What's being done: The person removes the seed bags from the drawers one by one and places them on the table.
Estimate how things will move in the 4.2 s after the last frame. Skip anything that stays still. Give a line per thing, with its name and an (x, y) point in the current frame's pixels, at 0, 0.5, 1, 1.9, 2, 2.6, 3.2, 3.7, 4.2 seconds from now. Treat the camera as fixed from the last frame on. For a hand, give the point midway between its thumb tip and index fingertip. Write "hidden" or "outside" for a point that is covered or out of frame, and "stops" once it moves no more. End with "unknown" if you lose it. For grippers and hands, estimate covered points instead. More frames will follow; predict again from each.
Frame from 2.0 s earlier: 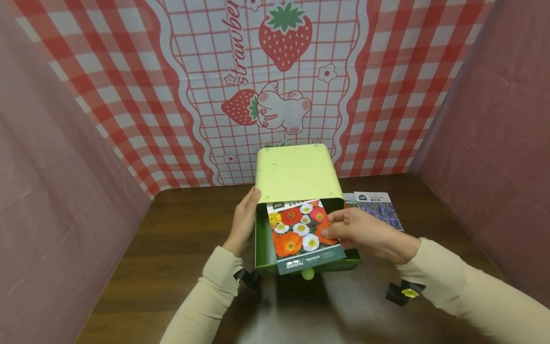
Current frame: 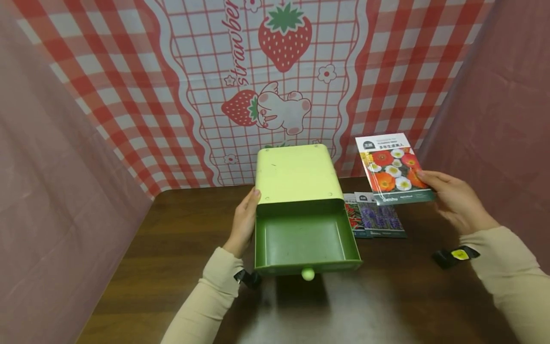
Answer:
red and white poppy seed packet: hidden hidden (410, 197) (407, 211) stops

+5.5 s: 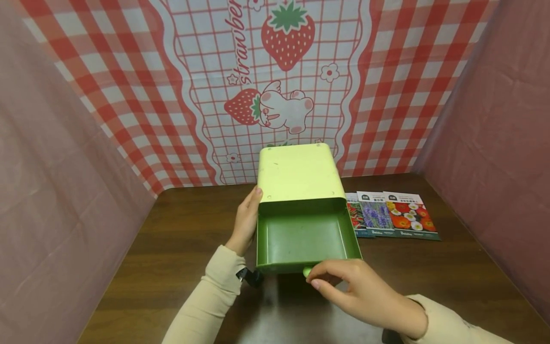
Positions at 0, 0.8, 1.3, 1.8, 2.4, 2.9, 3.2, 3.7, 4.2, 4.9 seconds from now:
green drawer with round knob: (308, 238) (308, 238) (308, 237) (307, 232) (305, 224) (303, 216) (303, 211) (302, 206) stops
green drawer with round knob: hidden hidden hidden hidden hidden (288, 229) (288, 229) (288, 229) (288, 229) (299, 225)
right hand: (315, 280) (312, 287) (311, 280) (310, 267) (305, 245) (304, 229) (304, 221) (302, 215) (306, 222) (304, 232)

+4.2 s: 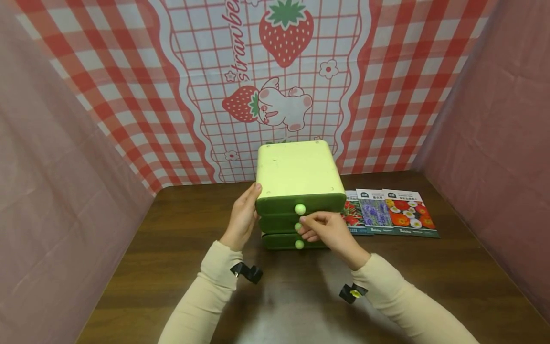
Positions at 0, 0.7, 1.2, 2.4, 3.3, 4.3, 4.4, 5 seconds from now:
green drawer with round knob: (290, 225) (297, 224) (299, 225) (303, 243) (306, 254) stops
right hand: (305, 220) (303, 231) (302, 231) (307, 263) (311, 286) (322, 298) (325, 293) (316, 237)

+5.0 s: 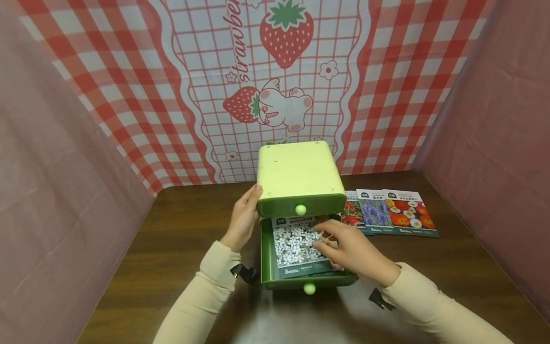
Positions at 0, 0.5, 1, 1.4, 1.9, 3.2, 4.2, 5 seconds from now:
white flower seed packet: (299, 247) (300, 247) (299, 247) (297, 246) (295, 245) (305, 244) (338, 235) (389, 213)
right hand: (317, 236) (311, 241) (310, 248) (309, 247) (311, 241) (327, 241) (358, 238) (405, 222)

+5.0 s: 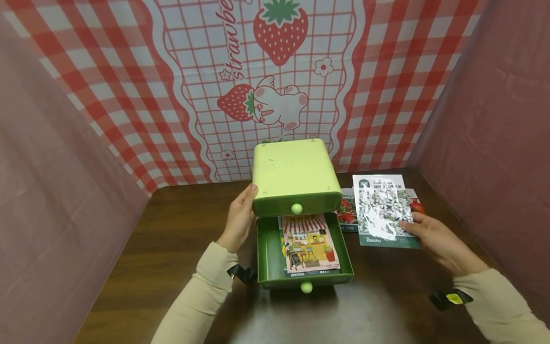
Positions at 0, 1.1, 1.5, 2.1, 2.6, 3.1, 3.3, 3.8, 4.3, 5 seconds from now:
white flower seed packet: (384, 211) (361, 250) (359, 252) (359, 253) (359, 235) stops
right hand: (400, 219) (376, 261) (377, 263) (379, 266) (378, 231) (351, 223) (334, 230) (313, 238) (307, 242) (307, 241)

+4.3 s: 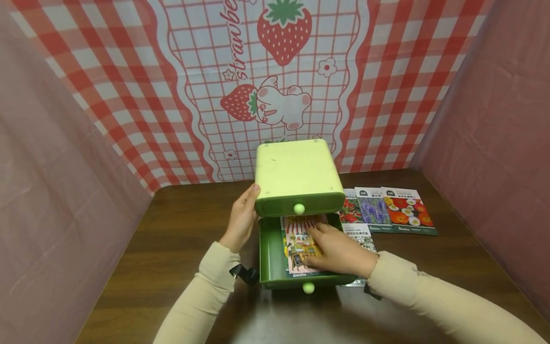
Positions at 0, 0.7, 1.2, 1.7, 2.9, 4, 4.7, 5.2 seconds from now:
pink seed packet with shop drawing: (306, 244) (304, 244) (306, 245) (305, 246) (301, 246) (306, 269) (341, 222) (384, 204)
right hand: (309, 242) (309, 242) (316, 234) (316, 231) (320, 234) (328, 253) (366, 218) (409, 206)

